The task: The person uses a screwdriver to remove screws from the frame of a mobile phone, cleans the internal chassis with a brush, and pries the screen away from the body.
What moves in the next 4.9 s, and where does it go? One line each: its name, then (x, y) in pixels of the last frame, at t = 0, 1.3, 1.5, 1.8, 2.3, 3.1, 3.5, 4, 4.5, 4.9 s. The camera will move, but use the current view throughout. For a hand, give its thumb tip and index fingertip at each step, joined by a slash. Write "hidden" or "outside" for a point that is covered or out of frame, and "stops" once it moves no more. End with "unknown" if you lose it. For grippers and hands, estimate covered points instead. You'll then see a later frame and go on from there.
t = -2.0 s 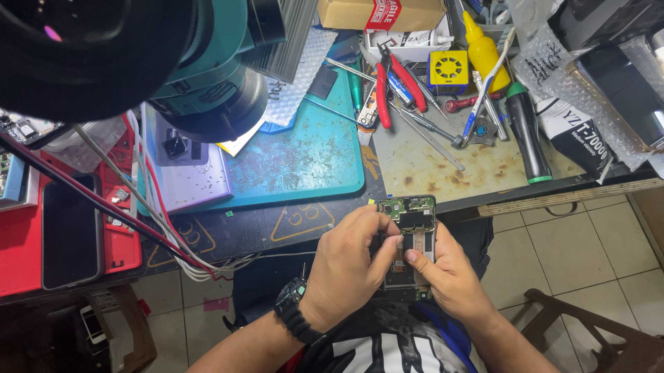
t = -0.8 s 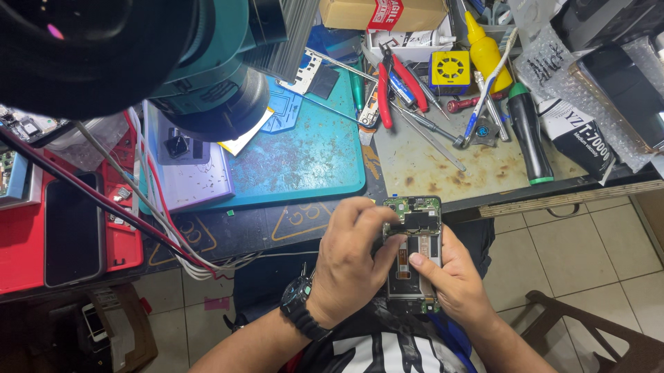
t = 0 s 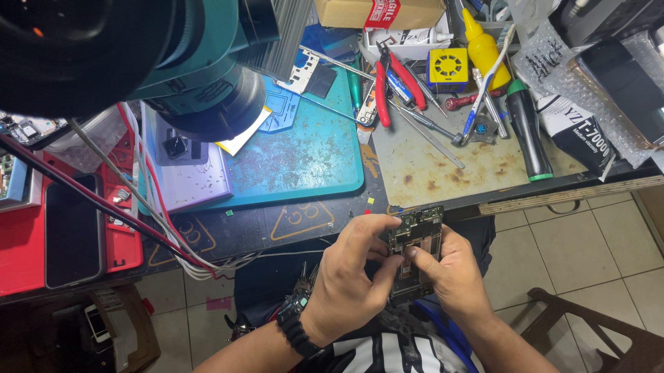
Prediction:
phone chassis with circuit board: (414, 252) (405, 253) (404, 253) (399, 252) (398, 255) (391, 264) (397, 267) (392, 265) (387, 254) (377, 243)
left hand: (396, 261)/(393, 220) (395, 259)/(391, 248) (390, 261)/(386, 249) (385, 263)/(382, 250) (385, 275)/(386, 256) (378, 274)/(386, 260) (382, 271)/(383, 260) (370, 261)/(369, 254) (355, 241)/(358, 238) (342, 230)/(353, 226)
right hand: (410, 248)/(409, 235) (399, 262)/(395, 248) (400, 261)/(396, 247) (397, 264)/(397, 253) (403, 267)/(411, 258) (398, 277)/(407, 265) (392, 276)/(405, 258) (414, 282)/(403, 243) (428, 275)/(422, 224) (392, 282)/(402, 213)

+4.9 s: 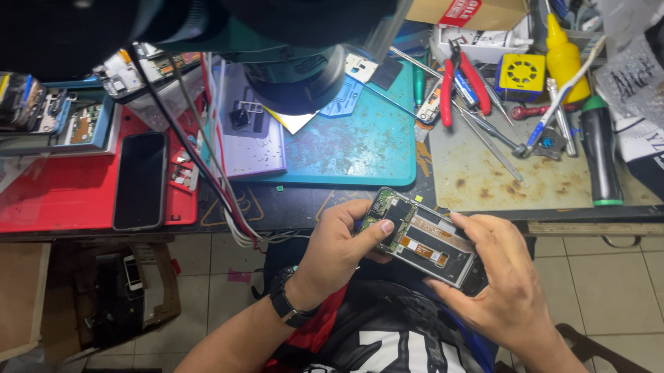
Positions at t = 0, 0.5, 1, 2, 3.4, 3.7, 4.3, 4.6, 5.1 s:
phone chassis with circuit board: (423, 240) (388, 181) (381, 170) hidden hidden hidden (447, 208) (444, 208) (433, 214)
phone screen panel with orange flex cable: hidden hidden hidden (423, 216) (463, 192) (472, 199) (441, 204) (439, 202) (428, 212)
left hand: (390, 222)/(401, 220) (303, 179)/(299, 171) (345, 205)/(335, 152) (379, 182)/(386, 157) (463, 287)/(486, 258) (462, 286)/(474, 249) (445, 266)/(418, 155) (441, 265)/(419, 157) (434, 269)/(411, 154)
right hand: (432, 282)/(456, 215) (407, 214)/(410, 149) (400, 206)/(402, 143) (476, 212)/(418, 215) (511, 245)/(459, 232) (500, 261)/(462, 216) (439, 276)/(452, 209) (436, 275)/(450, 215) (428, 280)/(442, 218)

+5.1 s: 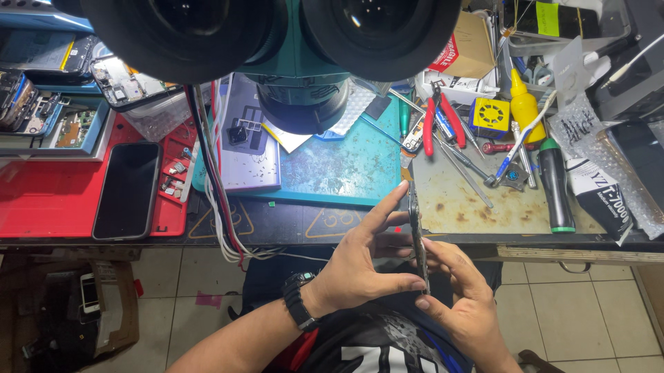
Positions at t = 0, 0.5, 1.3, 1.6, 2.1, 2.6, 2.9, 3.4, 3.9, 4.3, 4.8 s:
phone chassis with circuit board: (419, 238) (417, 241) (423, 253) (424, 257) (425, 260) (426, 262) (429, 265) (423, 240) (434, 226) (458, 208) (449, 199)
phone screen panel with orange flex cable: (415, 236) (406, 241) (416, 252) (418, 257) (419, 260) (420, 262) (424, 265) (419, 236) (393, 224) (390, 224) (392, 232)
left hand: (421, 289)/(401, 183) (416, 292)/(402, 185) (417, 304)/(416, 203) (418, 310)/(419, 207) (419, 309)/(419, 208) (419, 311)/(420, 210) (416, 317)/(429, 217) (426, 281)/(400, 177) (399, 252)/(392, 186) (392, 246)/(395, 196) (376, 231)/(396, 221)
right hand: (413, 301)/(427, 243) (419, 297)/(440, 242) (427, 268)/(431, 260) (428, 274)/(431, 264) (428, 275)/(430, 266) (428, 277)/(430, 266) (429, 279)/(435, 272) (418, 296)/(426, 226) (449, 272)/(445, 217) (485, 228)/(455, 203) (468, 209)/(479, 191)

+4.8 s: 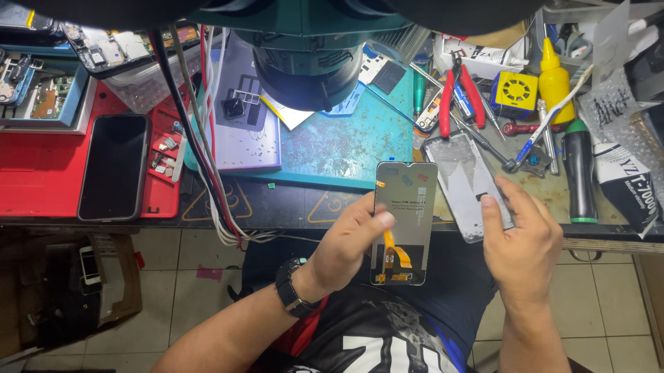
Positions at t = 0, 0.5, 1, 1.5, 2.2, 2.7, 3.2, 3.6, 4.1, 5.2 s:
phone screen panel with orange flex cable: (404, 223) (411, 232) (415, 239) (419, 249) (418, 253) (416, 263) (418, 285) (406, 261) (396, 242) (395, 227)
left hand: (386, 221)/(408, 211) (403, 231)/(421, 223) (407, 238)/(428, 209) (413, 249)/(400, 225) (389, 235)/(396, 220) (410, 261)/(406, 259) (374, 273)/(373, 260) (391, 250)/(392, 256) (384, 217)/(399, 216) (383, 207)/(399, 203)
right hand: (487, 198)/(501, 178) (474, 209)/(497, 188) (432, 273)/(438, 245) (433, 285)/(443, 258) (430, 291)/(443, 268) (431, 302)/(442, 278) (448, 314)/(453, 292) (432, 299)/(459, 254) (445, 267)/(454, 189) (443, 217)/(471, 142)

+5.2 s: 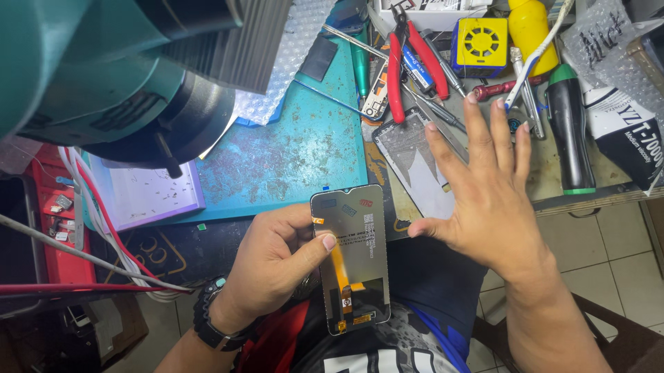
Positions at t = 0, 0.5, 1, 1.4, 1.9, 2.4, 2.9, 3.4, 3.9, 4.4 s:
right hand: (406, 236)/(430, 129) (382, 231)/(396, 134) (421, 219)/(420, 188) (417, 243)/(434, 163) (383, 199)/(384, 135) (398, 203)/(390, 170) (442, 262)/(425, 205) (470, 252)/(478, 243) (453, 249)/(484, 199) (443, 258)/(453, 220)

